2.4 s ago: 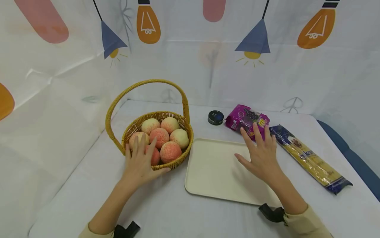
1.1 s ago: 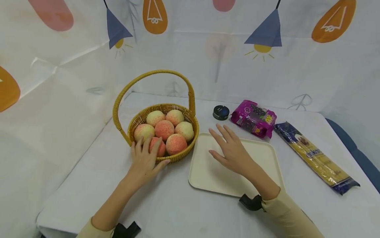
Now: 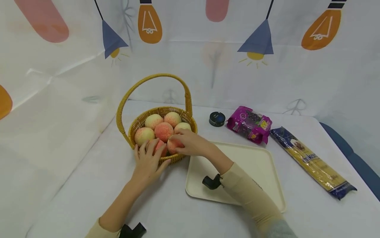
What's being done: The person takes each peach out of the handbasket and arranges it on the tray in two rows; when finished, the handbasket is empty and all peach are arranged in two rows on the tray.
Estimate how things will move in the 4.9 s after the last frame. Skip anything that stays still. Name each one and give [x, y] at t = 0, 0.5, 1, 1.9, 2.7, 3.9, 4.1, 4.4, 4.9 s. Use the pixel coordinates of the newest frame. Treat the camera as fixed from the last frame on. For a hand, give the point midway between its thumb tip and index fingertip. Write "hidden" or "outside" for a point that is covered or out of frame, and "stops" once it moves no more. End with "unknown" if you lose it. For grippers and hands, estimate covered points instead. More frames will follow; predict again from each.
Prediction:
pink and yellow peach: [175, 144] [177, 147] [176, 146] [174, 137] [196, 135] [252, 157] [253, 158] [253, 160] [254, 162]
left hand: [167, 154] [167, 158] [166, 159] [164, 158] [165, 158] [164, 161] stops
right hand: [171, 147] [167, 149] [166, 147] [166, 138] [190, 134] [249, 151] [251, 151] [254, 150] [251, 143]

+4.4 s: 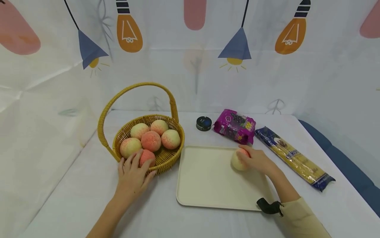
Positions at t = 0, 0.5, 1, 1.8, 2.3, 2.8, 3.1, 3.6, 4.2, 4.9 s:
pink and yellow peach: [151, 141] [151, 141] [151, 141] [151, 141] [149, 141] [149, 140] [149, 138] [154, 139] [170, 142] [194, 144]
right hand: [241, 150] [237, 143] [203, 141] [157, 150] [146, 150] [145, 149] [144, 144] [147, 146] [165, 153] [190, 150]

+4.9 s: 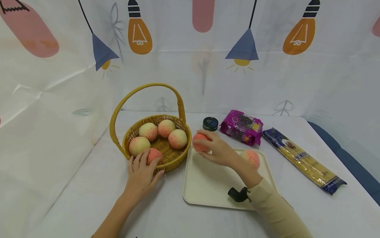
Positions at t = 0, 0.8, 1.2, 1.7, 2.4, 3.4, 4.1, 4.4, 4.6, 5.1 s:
pink and yellow peach: [201, 143] [226, 150] [227, 152] [227, 154] hidden [228, 153] stops
right hand: [197, 149] [220, 154] [222, 156] [222, 152] [204, 147] [168, 144] stops

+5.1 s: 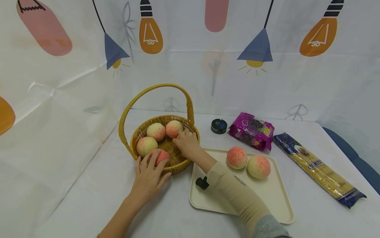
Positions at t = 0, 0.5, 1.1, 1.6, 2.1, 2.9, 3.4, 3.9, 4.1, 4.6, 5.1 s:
pink and yellow peach: [186, 140] [184, 139] [177, 137] [179, 135] [188, 134] [207, 142] [211, 149] [212, 153] [215, 155] stops
right hand: [178, 146] [175, 147] [170, 140] [172, 140] [180, 139] [200, 147] [205, 153] [204, 156] [204, 160] [205, 156] [202, 154]

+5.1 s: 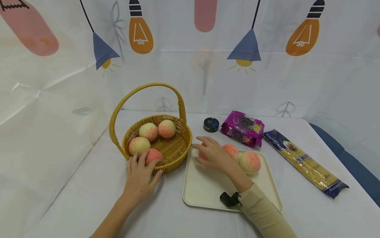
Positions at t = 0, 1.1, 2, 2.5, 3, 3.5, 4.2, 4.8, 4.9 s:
pink and yellow peach: [154, 158] [154, 158] [153, 158] [154, 156] [156, 151] [158, 147] [168, 142] [188, 146] [193, 147]
left hand: [160, 169] [153, 165] [150, 163] [151, 164] [153, 166] stops
right hand: [194, 152] [159, 158] [146, 163] [149, 159] [151, 155] [151, 153] [163, 148] [183, 152] [188, 153]

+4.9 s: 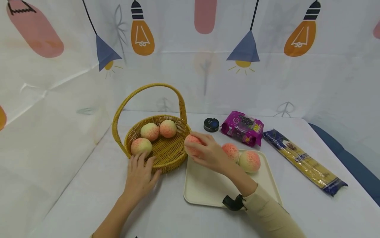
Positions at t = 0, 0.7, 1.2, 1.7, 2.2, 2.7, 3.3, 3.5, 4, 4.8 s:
pink and yellow peach: [194, 145] [238, 170] [257, 182] stops
pink and yellow peach: [141, 147] [141, 147] [141, 147] [142, 145] [144, 147] [154, 149] [159, 153] [160, 152] [171, 153] [166, 154]
left hand: [157, 166] [157, 164] [155, 156] [153, 147] [151, 146] [160, 144] [162, 147] [161, 148] [170, 151] [156, 155]
right hand: [189, 152] [232, 176] [253, 189] [255, 190] [254, 187] [256, 184] [258, 182] [258, 182] [258, 181] [257, 176]

